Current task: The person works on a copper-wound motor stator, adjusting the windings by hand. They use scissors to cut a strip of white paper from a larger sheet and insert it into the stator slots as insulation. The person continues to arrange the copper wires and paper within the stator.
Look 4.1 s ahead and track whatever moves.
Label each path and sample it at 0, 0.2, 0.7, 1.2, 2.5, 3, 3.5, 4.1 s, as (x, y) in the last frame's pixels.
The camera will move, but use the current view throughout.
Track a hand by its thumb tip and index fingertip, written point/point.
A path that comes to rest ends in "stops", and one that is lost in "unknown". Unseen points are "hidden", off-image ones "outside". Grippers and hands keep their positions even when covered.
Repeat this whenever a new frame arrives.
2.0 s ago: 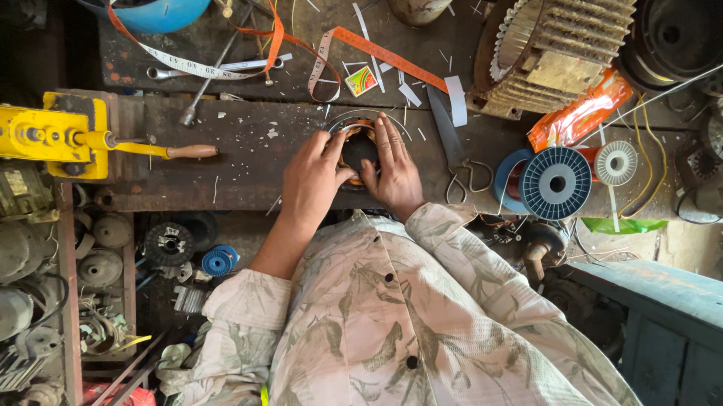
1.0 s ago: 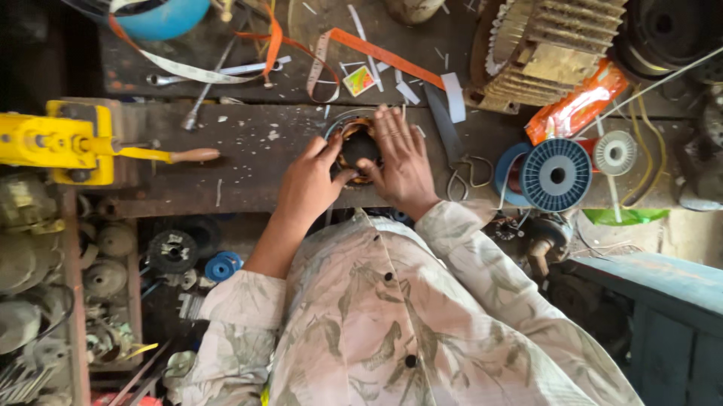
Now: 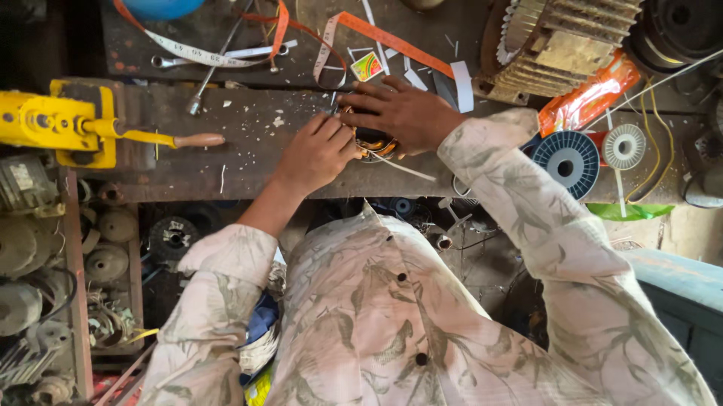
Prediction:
large metal scissors: (445, 96) (445, 96) (445, 96) (460, 135) (415, 214) (402, 196) (398, 191) (449, 137)
long white paper strip: (401, 168) (392, 158) (406, 150) (410, 147) (417, 152) (405, 169) (421, 157) (425, 122)
left hand: (353, 153)/(346, 143) (351, 153)/(365, 135) (361, 151)/(365, 136) (360, 146)/(355, 144) (362, 142)/(357, 143) stops
right hand: (387, 143)/(338, 114) (407, 157)/(397, 108) (422, 158)/(425, 143) (458, 177)/(467, 155) (403, 247)/(424, 220) (399, 218)/(415, 190) (402, 216)/(413, 189) (433, 165)/(459, 135)

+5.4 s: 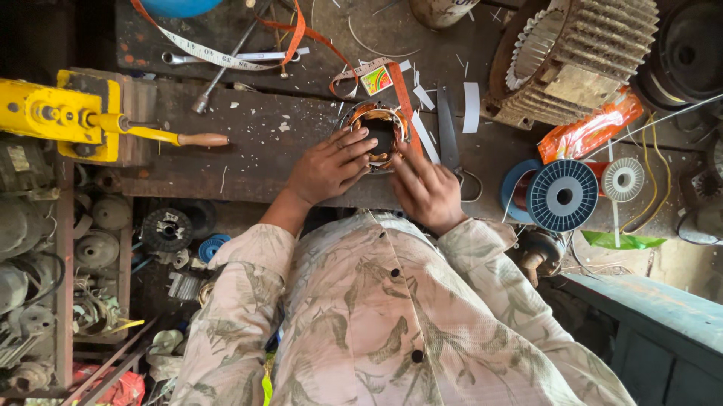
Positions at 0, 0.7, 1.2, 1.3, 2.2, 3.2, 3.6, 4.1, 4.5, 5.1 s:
copper-wound motor stator: (375, 135) (376, 140) (373, 141) (373, 141) (373, 124) (357, 132) (352, 133) (357, 133) (353, 138) (348, 130)
left hand: (367, 165)/(364, 160) (350, 152)/(374, 143) (343, 152)/(355, 147) (346, 156)/(355, 149) (365, 141)/(371, 126) (334, 156)/(342, 153) (333, 163)/(338, 149) (345, 165)/(354, 141) (353, 149)/(351, 122) (349, 141)/(335, 99)
right hand: (394, 175)/(395, 154) (366, 181)/(378, 159) (366, 178)/(371, 163) (364, 177)/(371, 165) (367, 146)/(386, 98) (372, 186)/(362, 153) (349, 170)/(359, 156) (357, 172)/(359, 143) (356, 156)/(368, 110) (353, 142)/(362, 94)

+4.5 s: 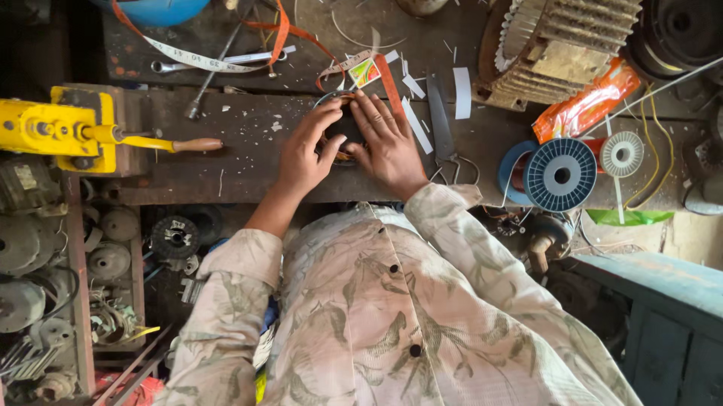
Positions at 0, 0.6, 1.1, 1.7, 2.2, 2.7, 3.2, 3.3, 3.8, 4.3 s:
left hand: (345, 140)/(341, 114) (341, 133)/(324, 91) (335, 131)/(325, 87) (329, 131)/(320, 85) (326, 137)/(310, 89) (327, 113)/(313, 83) (317, 104)/(314, 90) (320, 103)/(317, 83) (316, 103)/(315, 103) (319, 99)/(317, 96)
right hand: (349, 147)/(357, 100) (345, 134)/(351, 85) (357, 114)/(341, 81) (335, 104)/(341, 81) (335, 99)/(330, 86) (328, 101)/(327, 85) (342, 107)/(326, 80) (340, 106)/(325, 79) (331, 106)/(330, 89) (335, 101)/(334, 86)

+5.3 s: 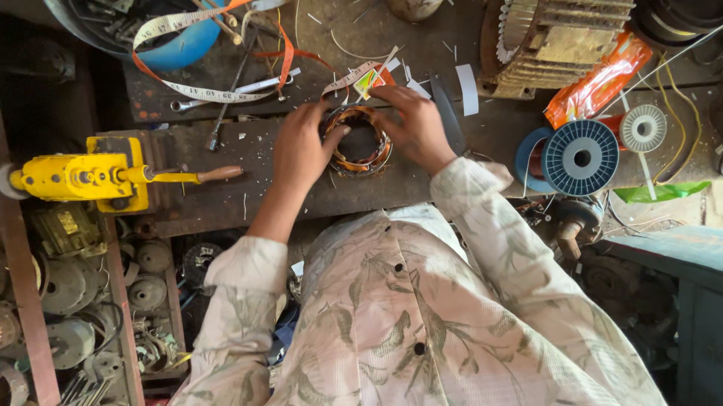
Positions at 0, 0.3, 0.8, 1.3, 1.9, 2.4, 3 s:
left hand: (344, 126)/(327, 104) (357, 172)/(348, 142) (357, 168)/(356, 149) (362, 171)/(362, 144) (363, 175)/(362, 145) (362, 156)/(341, 121) (362, 152)/(341, 115)
right hand: (375, 116)/(373, 89) (382, 161)/(374, 140) (369, 168)/(371, 155) (375, 146)/(380, 104) (369, 150)/(380, 104) (365, 136)/(365, 93) (376, 138)/(364, 92)

